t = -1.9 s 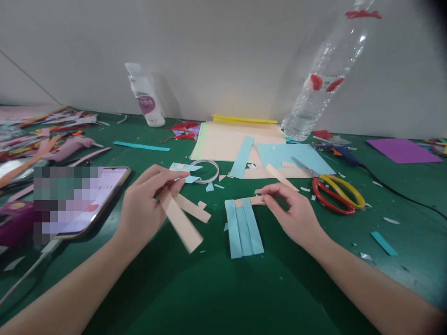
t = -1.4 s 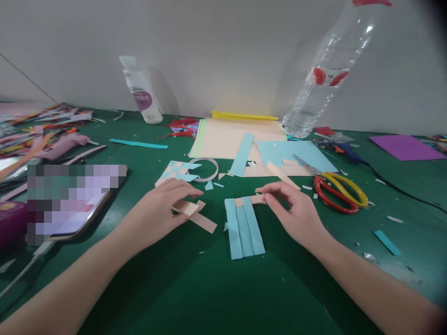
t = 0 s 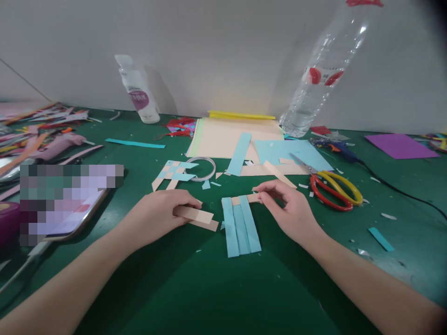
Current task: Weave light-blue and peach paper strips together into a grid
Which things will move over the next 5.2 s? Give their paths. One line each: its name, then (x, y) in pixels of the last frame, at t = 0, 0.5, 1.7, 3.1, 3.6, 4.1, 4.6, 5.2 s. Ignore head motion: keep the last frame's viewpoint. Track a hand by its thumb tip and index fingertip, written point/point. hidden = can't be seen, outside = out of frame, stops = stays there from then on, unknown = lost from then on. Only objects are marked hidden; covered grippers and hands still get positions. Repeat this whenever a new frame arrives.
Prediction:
folded peach paper strip: (194, 216) (197, 227) (212, 223) (216, 203) (223, 217) (226, 216) (217, 206) (238, 214)
light-blue strips woven on a peach strip: (241, 224) (242, 226) (244, 226) (244, 218) (245, 221) (249, 232) (250, 233) (253, 234)
left hand: (182, 213)/(198, 209) (199, 225)/(207, 232) (211, 223)/(225, 218) (210, 207)/(212, 199) (217, 224)/(223, 211) (225, 225)/(228, 213) (218, 212)/(217, 203) (235, 223)/(239, 212)
right hand: (262, 194)/(256, 193) (263, 195)/(256, 194) (262, 197)/(254, 197) (268, 197)/(266, 199) (259, 207)/(252, 196) (253, 217)/(246, 206) (254, 221)/(246, 209) (256, 215)/(245, 206)

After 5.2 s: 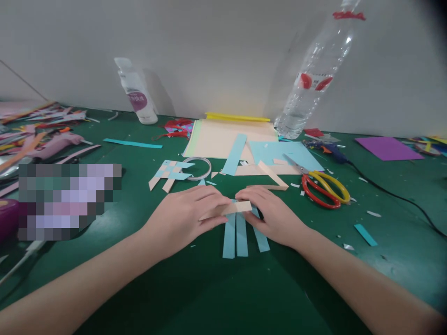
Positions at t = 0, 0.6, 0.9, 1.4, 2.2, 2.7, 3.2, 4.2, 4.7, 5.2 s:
left hand: (224, 216)/(228, 207) (212, 209)/(222, 197) (214, 210)/(220, 199) (215, 214)/(222, 205) (213, 215)/(223, 205) (213, 214)/(221, 206) (217, 216)/(225, 208) (226, 214)/(224, 198) (225, 214)/(225, 200) (226, 212)/(222, 201)
right hand: (244, 210)/(235, 202) (254, 210)/(269, 215) (255, 239)/(273, 240) (258, 238)/(271, 250) (260, 249)/(250, 218) (262, 231)/(252, 226) (262, 224)/(254, 218) (262, 220)/(254, 203) (259, 222)/(252, 203) (263, 219)/(254, 203)

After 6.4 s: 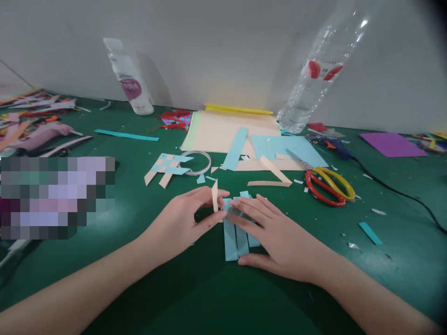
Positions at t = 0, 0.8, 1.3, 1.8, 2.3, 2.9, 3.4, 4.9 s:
folded peach paper strip: (217, 203) (220, 206) (232, 212) (236, 216) (233, 210) (225, 211) (225, 219) (233, 217)
left hand: (226, 212)/(229, 201) (225, 214)/(227, 195) (226, 221)/(233, 209) (224, 222)/(231, 208) (224, 219)/(228, 203) (213, 218)/(217, 209) (212, 220)/(213, 220) (221, 217)/(217, 222)
right hand: (239, 264)/(226, 218) (242, 259)/(237, 241) (241, 253)/(235, 240) (240, 253)/(232, 236) (239, 240)/(234, 235) (250, 216)/(244, 210) (254, 205)/(248, 204) (254, 213)/(246, 212)

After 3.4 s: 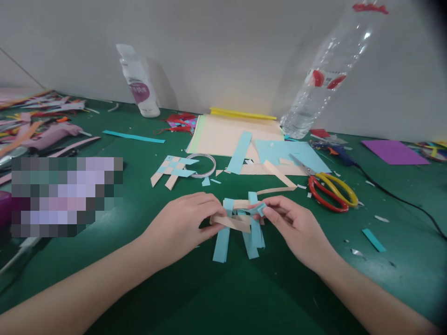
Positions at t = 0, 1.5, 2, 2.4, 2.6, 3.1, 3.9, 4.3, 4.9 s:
folded peach paper strip: (235, 221) (242, 219) (242, 220) (243, 219) (244, 218) (247, 220) (246, 220) (244, 221) (241, 223)
light-blue strips woven on a peach strip: (242, 228) (250, 229) (251, 228) (251, 229) (248, 231) (250, 229) (246, 228) (246, 230) (250, 234)
left hand: (221, 221)/(222, 222) (230, 219)/(226, 223) (232, 219)/(226, 223) (238, 221)/(228, 224) (241, 223)/(230, 223) (229, 222)/(227, 203) (223, 226)/(225, 204) (226, 229)/(230, 211) (235, 245)/(246, 208)
right hand: (263, 208)/(256, 207) (263, 216)/(254, 215) (272, 214)/(260, 206) (270, 217)/(255, 209) (271, 216)/(254, 211) (270, 226)/(263, 201) (268, 242)/(258, 203) (262, 261)/(247, 208) (262, 274)/(242, 217)

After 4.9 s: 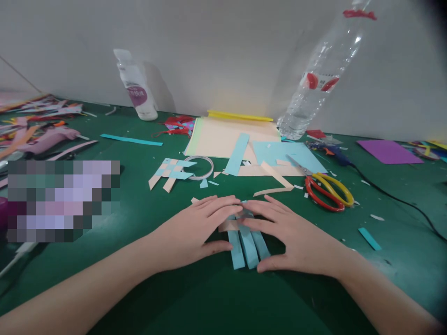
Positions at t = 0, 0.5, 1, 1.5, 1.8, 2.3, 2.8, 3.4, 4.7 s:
folded peach paper strip: (237, 224) (237, 226) (235, 223) (236, 220) (237, 222) (240, 223) (243, 223) (245, 227) (245, 233)
light-blue strips woven on a peach strip: (246, 235) (248, 235) (246, 232) (244, 229) (245, 230) (245, 232) (248, 233) (241, 242) (238, 245)
left hand: (231, 247)/(242, 209) (218, 270)/(245, 236) (216, 269)/(239, 237) (217, 231)/(230, 228) (217, 238)/(235, 228) (218, 240)/(235, 229) (220, 244)/(239, 232) (224, 242)/(230, 238) (219, 242)/(229, 227)
right hand: (258, 274)/(238, 219) (260, 272)/(237, 223) (260, 266)/(238, 221) (263, 252)/(248, 227) (263, 263)/(248, 238) (260, 263)/(248, 239) (251, 246)/(255, 239) (261, 233)/(257, 228) (248, 257)/(238, 213)

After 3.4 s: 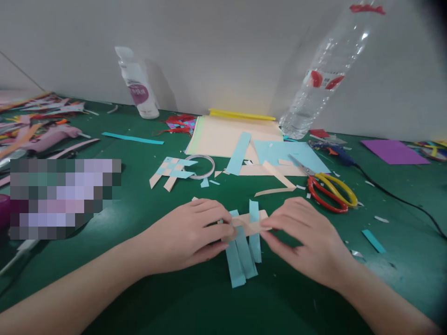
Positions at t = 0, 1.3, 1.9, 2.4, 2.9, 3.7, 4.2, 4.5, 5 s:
folded peach paper strip: (247, 228) (246, 234) (247, 234) (245, 240) (245, 242) (246, 225) (247, 222) (246, 222) (246, 225)
light-blue strips woven on a peach strip: (243, 243) (239, 246) (239, 246) (239, 256) (241, 259) (239, 238) stops
left hand: (225, 243)/(232, 239) (220, 243)/(230, 227) (220, 235)/(230, 220) (226, 249)/(243, 222) (225, 267)/(247, 234) (226, 233)/(239, 208) (234, 229)/(229, 202) (232, 235)/(228, 204) (231, 232)/(227, 210)
right hand: (263, 234)/(259, 229) (250, 258)/(240, 213) (266, 247)/(248, 225) (261, 244)/(248, 236) (262, 244)/(253, 242) (259, 232)/(250, 221) (257, 229)/(249, 209) (252, 237)/(245, 212) (252, 237)/(245, 212)

